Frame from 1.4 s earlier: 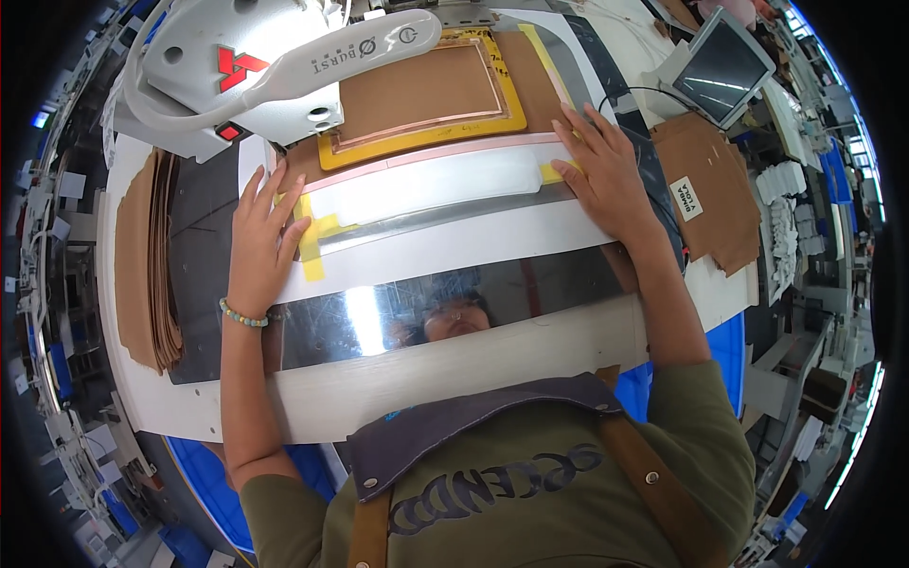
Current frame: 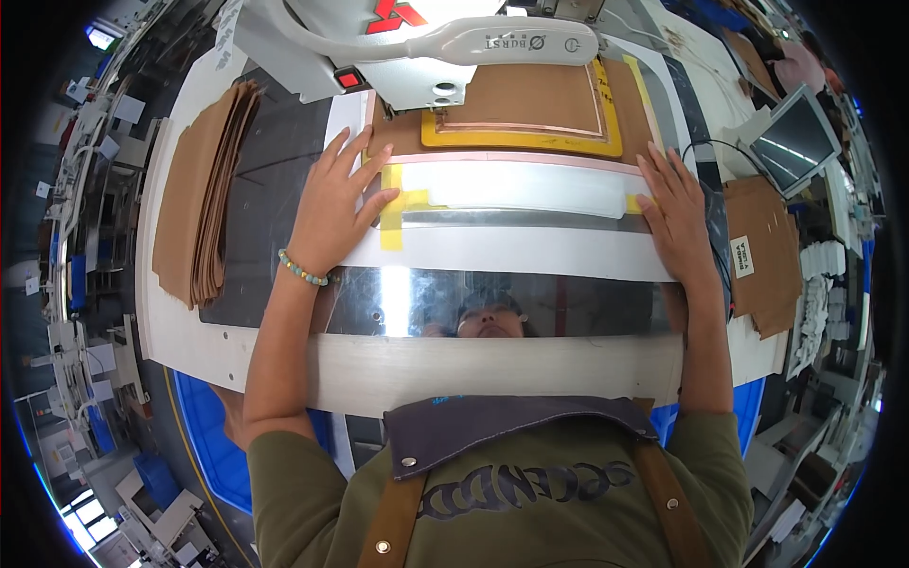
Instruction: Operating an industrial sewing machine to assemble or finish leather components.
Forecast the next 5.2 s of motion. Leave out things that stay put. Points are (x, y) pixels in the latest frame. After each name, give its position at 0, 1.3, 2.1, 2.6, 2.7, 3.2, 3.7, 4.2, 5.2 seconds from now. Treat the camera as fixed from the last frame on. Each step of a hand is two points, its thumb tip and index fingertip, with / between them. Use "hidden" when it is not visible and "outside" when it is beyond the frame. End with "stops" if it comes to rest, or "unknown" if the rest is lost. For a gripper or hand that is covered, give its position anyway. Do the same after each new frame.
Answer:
brown pocket piece with white label: (761, 256) (688, 117) (484, 98) (474, 104) (471, 116) (509, 88) (527, 83) (525, 79) (500, 170)
large brown panel: (514, 105) (633, 95) stops
left hand: (389, 191)/(390, 148) (359, 181)/(360, 136) (425, 108)/(447, 84) (421, 112)/(445, 90) (420, 107)/(441, 90) (401, 99)/(417, 87) (419, 90)/(441, 76) (415, 83)/(437, 74) (374, 149)/(387, 137)
right hand: (643, 197)/(644, 160) (694, 132)/(689, 114) (520, 99)/(502, 91) (498, 100)/(479, 96) (485, 117)/(462, 113) (483, 134)/(441, 132) (478, 132)/(445, 128) (472, 123)/(444, 126) (474, 134)/(447, 132)

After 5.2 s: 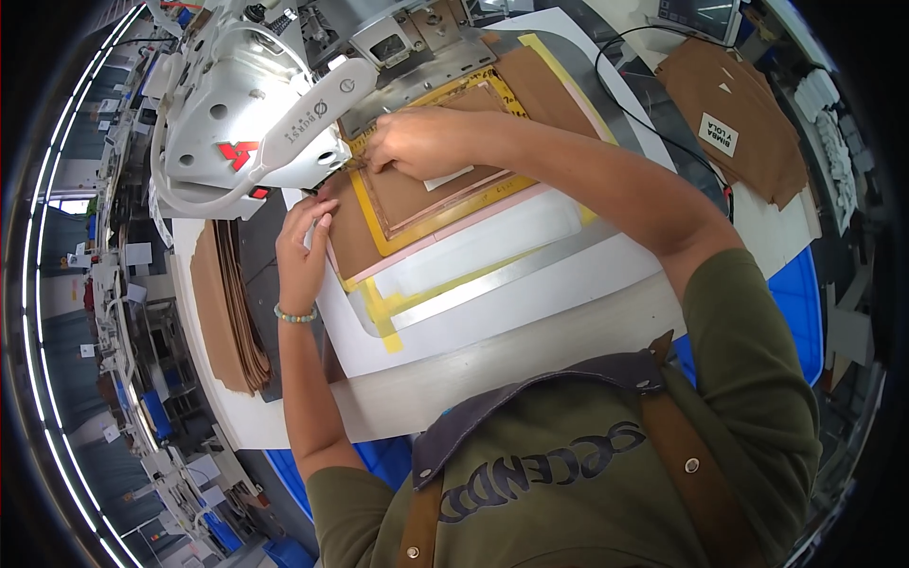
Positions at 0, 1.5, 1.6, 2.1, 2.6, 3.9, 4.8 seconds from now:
brown pocket piece with white label: (438, 179) (444, 163) (445, 162) (431, 169) (382, 201) (327, 232) (320, 226)
large brown panel: (447, 196) (472, 176) (474, 175) (459, 173) (431, 194) (374, 212) (352, 196)
left hand: (326, 218)/(332, 203) (434, 204)/(438, 162) (440, 200)/(443, 159) (438, 199)/(434, 161) (417, 204)/(412, 169) (374, 276)/(376, 239) (386, 270)/(391, 231)
right hand: (396, 163)/(377, 173) (510, 140)/(483, 123) (510, 140)/(486, 124) (471, 145)/(469, 132) (477, 115)/(460, 105) (455, 189)/(434, 185) (421, 241)/(397, 234)

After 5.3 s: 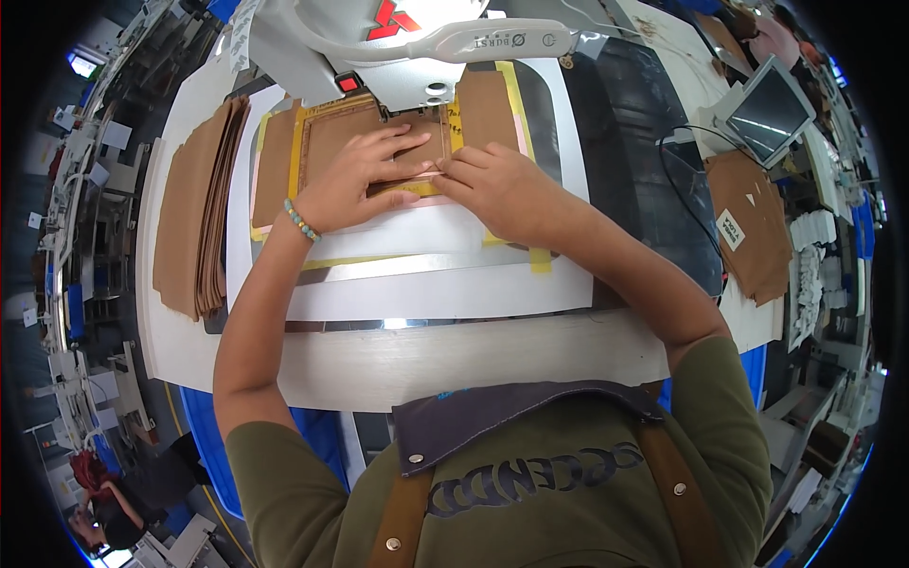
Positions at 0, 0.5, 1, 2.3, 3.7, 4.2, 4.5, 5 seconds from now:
brown pocket piece with white label: (362, 136) (383, 122) (398, 117) (492, 96) (280, 224) (243, 428) (273, 441) (261, 449)
large brown panel: (405, 139) (410, 126) (412, 116) (498, 110) (301, 196) (240, 404) (266, 416) (253, 432)
left hand: (410, 203)/(431, 169) (402, 151)/(417, 134) (351, 123)/(356, 116) (361, 154)/(363, 127) (205, 255)/(204, 265) (228, 474)/(230, 479) (260, 465)/(250, 470) (203, 402)/(199, 400)
right hand: (466, 199)/(443, 185) (514, 159)/(494, 145) (501, 152)/(486, 142) (499, 210)/(480, 190) (515, 183)/(515, 159) (517, 171)/(513, 150) (513, 172)/(510, 151) (505, 179)/(505, 154)

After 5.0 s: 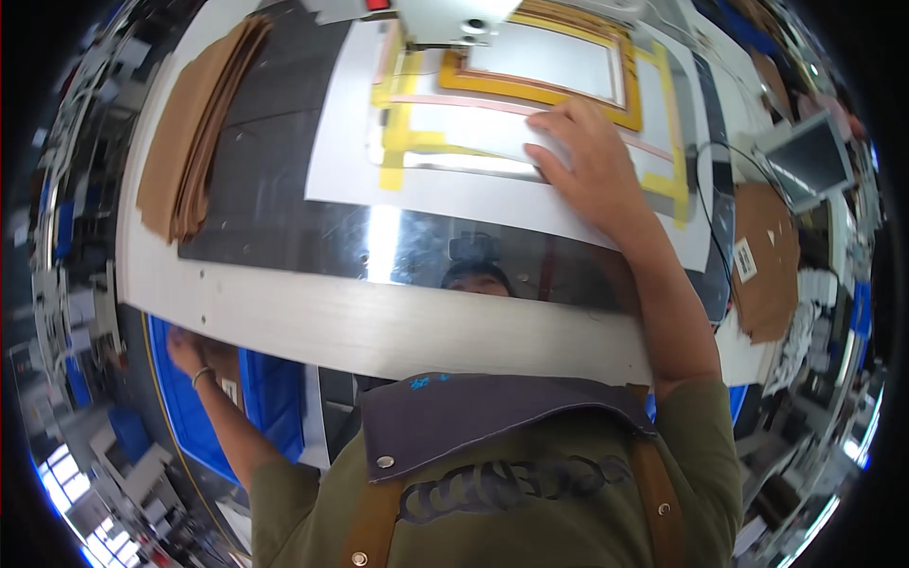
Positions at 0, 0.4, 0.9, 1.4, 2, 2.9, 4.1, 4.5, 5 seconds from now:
thin white backing sheet: hidden (521, 147) (534, 145) (549, 155) (539, 148) (502, 138) (502, 140) (548, 94) (518, 66)
left hand: (174, 325)/(171, 322) (362, 138)/(374, 112) (490, 164)/(473, 123) (481, 166)/(454, 120) (482, 165)/(480, 128) (482, 143)/(479, 125) (474, 127)/(465, 127) (432, 105)/(431, 89) (450, 134)/(439, 90)
right hand: (538, 149)/(544, 124) (536, 162)/(539, 135) (524, 172)/(520, 141) (604, 159)/(609, 120) (598, 155)/(605, 123) (522, 143)/(524, 130) (521, 141)/(527, 135) (566, 92)/(563, 94) (535, 73)/(531, 76)

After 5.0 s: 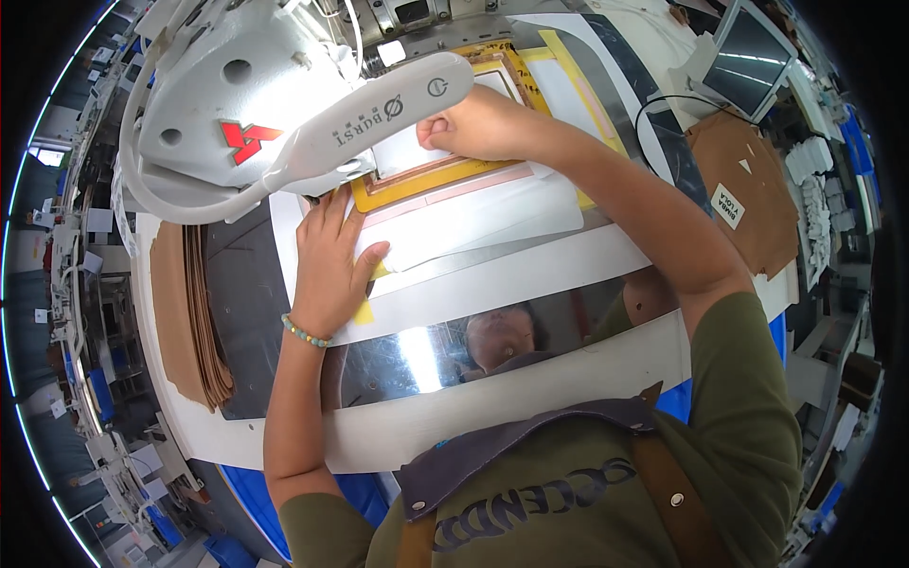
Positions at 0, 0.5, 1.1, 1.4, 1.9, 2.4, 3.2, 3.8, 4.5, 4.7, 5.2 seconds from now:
thin white backing sheet: (412, 148) (407, 148) (449, 125) (447, 125) (436, 122) (423, 140) (442, 130) stops
large brown panel: (170, 312) (170, 312) (170, 312) (170, 312) (170, 312) (170, 312) (174, 315) (168, 316) (160, 294) (176, 315) (232, 285)
left hand: (387, 243)/(360, 202) (388, 241)/(362, 199) (388, 241)/(359, 197) (385, 239)/(358, 194) (386, 233)/(361, 194) (396, 228)/(370, 183) (190, 299)/(181, 289) (184, 304)/(181, 302) (161, 283)/(161, 282) (216, 293)/(215, 284) (262, 350)/(255, 336)
right hand: (432, 141)/(431, 144) (421, 141)/(418, 140) (524, 126)/(523, 129) (532, 128)/(527, 130) (505, 98)/(514, 109) (428, 129)/(415, 127) (473, 309)/(471, 309) (474, 309)/(461, 309) (475, 311)/(470, 310) (451, 314)/(433, 309) (343, 258)/(329, 253)

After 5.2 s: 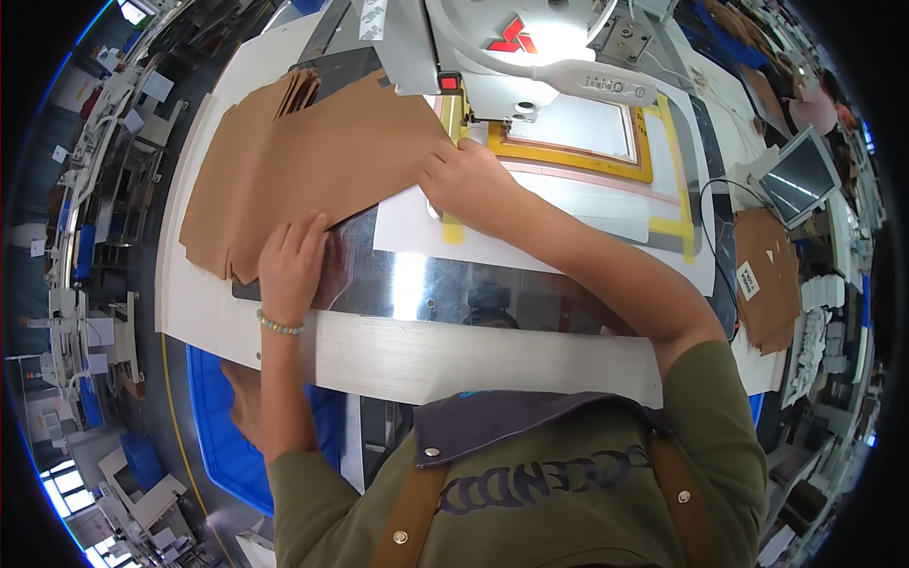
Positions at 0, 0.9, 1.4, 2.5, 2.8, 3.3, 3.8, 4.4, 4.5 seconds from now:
large brown panel: (341, 156) (494, 133) (588, 129) (580, 127) (573, 126) (585, 125) (593, 127) (596, 134) (596, 134)
left hand: (318, 237)/(321, 221) (358, 184)/(374, 159) (437, 168)/(460, 145) (440, 178)/(442, 145) (445, 183)/(452, 147) (438, 187)/(445, 152) (432, 185)/(447, 149) stops
right hand: (443, 187)/(434, 177) (607, 194)/(608, 196) (664, 210)/(666, 190) (661, 223)/(666, 189) stops

